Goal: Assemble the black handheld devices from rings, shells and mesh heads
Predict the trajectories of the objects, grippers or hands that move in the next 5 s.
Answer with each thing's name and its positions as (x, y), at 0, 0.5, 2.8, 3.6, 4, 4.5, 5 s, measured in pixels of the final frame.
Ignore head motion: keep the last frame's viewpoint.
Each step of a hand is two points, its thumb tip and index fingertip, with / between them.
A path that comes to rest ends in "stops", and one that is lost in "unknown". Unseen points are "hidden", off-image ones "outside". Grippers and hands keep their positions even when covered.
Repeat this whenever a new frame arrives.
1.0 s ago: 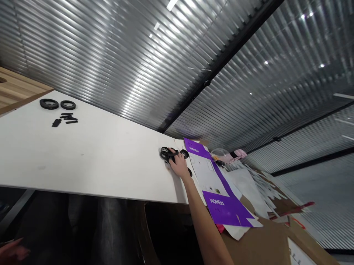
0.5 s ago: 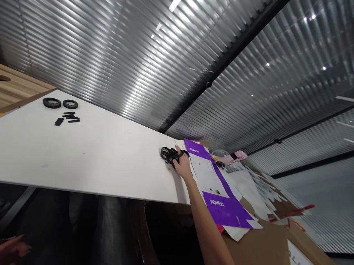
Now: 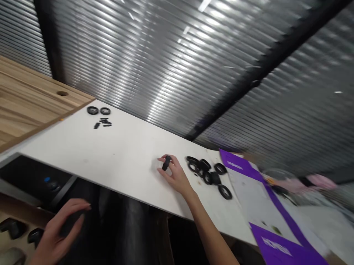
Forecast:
black plastic ring: (166, 163) (125, 150) (150, 142) (155, 145) (155, 145) (157, 147) (158, 151)
black handheld device body: hidden hidden (123, 141) (144, 150) (144, 151) (145, 153) (147, 157)
left hand: (78, 215)/(83, 209) (93, 193)/(98, 173) (128, 143)/(130, 130) (150, 138)/(151, 142) (152, 140)/(153, 142) (154, 142)/(155, 143) (154, 147)/(154, 144)
right hand: (160, 167)/(158, 159) (123, 157)/(121, 151) (151, 134)/(148, 138) (157, 134)/(148, 137) (157, 136)/(149, 134) (166, 132)/(153, 135) (154, 141)/(148, 140)

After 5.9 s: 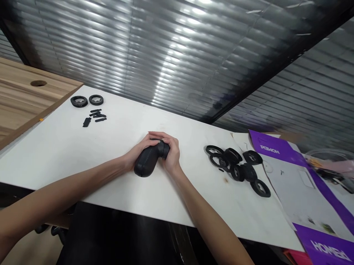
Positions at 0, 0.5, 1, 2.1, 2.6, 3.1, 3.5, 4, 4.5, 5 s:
black plastic ring: (165, 150) (162, 147) (164, 148) (162, 132) (161, 132) (156, 127) (150, 138) (166, 172) (166, 172) (151, 140)
black handheld device body: (149, 158) (148, 155) (149, 156) (146, 135) (145, 137) (145, 137) (154, 137) (164, 159) (163, 159) (157, 140)
left hand: (160, 140)/(160, 141) (157, 138)/(157, 137) (160, 137)/(160, 137) (155, 132)/(153, 123) (151, 123)/(151, 132) (153, 131)/(147, 125) (160, 149)/(154, 128) (162, 173)/(172, 158) (163, 170)/(177, 163) (163, 154)/(158, 134)
right hand: (162, 138)/(150, 134) (162, 135)/(152, 140) (163, 136)/(154, 135) (162, 132)/(159, 127) (161, 129)/(158, 130) (163, 126)/(158, 129) (168, 123)/(161, 129) (178, 123)/(168, 139) (176, 123)/(167, 140) (205, 123)/(186, 139)

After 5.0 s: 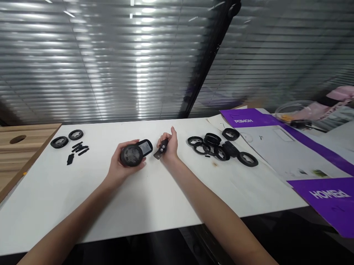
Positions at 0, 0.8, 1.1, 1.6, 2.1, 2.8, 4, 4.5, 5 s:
black plastic ring: (131, 155) (111, 137) (108, 137) (101, 133) (102, 132) (103, 132) (102, 132) (104, 130) (119, 134)
black handheld device body: (137, 152) (120, 141) (117, 139) (107, 143) (107, 144) (108, 144) (108, 144) (113, 142) (130, 140)
black front shell with two buttons: (161, 149) (148, 145) (142, 142) (145, 143) (144, 150) (141, 147) (135, 153) (131, 156) (131, 156)
left hand: (145, 164)/(136, 147) (122, 140)/(117, 136) (120, 141)/(113, 134) (104, 135)/(109, 134) (105, 137)/(110, 135) (106, 137)/(110, 135) (106, 136)/(109, 135) (98, 130)/(112, 134) (110, 136)/(120, 134)
right hand: (173, 123)/(166, 141) (147, 137)/(153, 140) (145, 138)/(148, 136) (143, 138)/(143, 135) (144, 135)/(147, 148) (142, 140)/(142, 142) (134, 154)/(132, 149) (136, 141)/(133, 146) (140, 134)/(135, 144)

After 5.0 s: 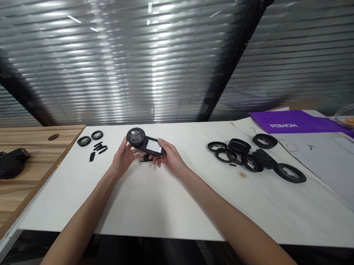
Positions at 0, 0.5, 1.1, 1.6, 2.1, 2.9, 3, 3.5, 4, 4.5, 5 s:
black handheld device body: (145, 143) (143, 150) (140, 151) (136, 148) (128, 150) (132, 152) (132, 151) (131, 151) (131, 153) stops
black battery cover shell: hidden (154, 149) (156, 153) (160, 151) (162, 149) (157, 154) (155, 155) (154, 155) stops
left hand: (127, 138)/(136, 137) (133, 141)/(140, 138) (131, 143)/(133, 143) (121, 138)/(124, 138) (111, 135)/(118, 140) (112, 135)/(120, 141) (113, 135)/(120, 141) (113, 138)/(120, 141) stops
right hand: (156, 137)/(150, 147) (154, 142)/(151, 141) (147, 151)/(152, 156) (150, 146)/(151, 151) (159, 137)/(154, 146) (154, 143)/(149, 149) (151, 146)/(148, 149) (147, 151)/(147, 153) (148, 149)/(150, 158) (154, 152)/(149, 151) (157, 159)/(144, 153)

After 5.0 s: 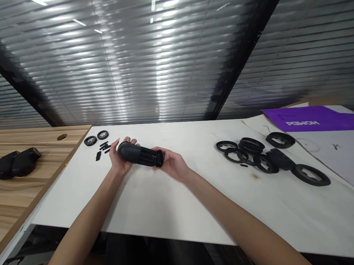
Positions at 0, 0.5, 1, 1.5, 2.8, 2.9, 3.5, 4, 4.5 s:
black battery cover shell: (159, 158) (159, 159) (159, 159) (157, 160) (161, 151) stops
left hand: (120, 138)/(126, 142) (120, 137)/(126, 142) (120, 137)/(126, 143) (120, 137)/(126, 143) (116, 135)/(121, 140) (116, 135)/(121, 140) (119, 136)/(124, 141) (127, 140)/(127, 144) (135, 148)/(131, 147)
right hand: (163, 159)/(150, 153) (162, 160)/(150, 154) (162, 161)/(150, 155) (161, 161)/(151, 155) (152, 155)/(150, 148) (152, 154)/(150, 146) (153, 153)/(152, 143) (157, 152)/(154, 143) (157, 152)/(154, 144)

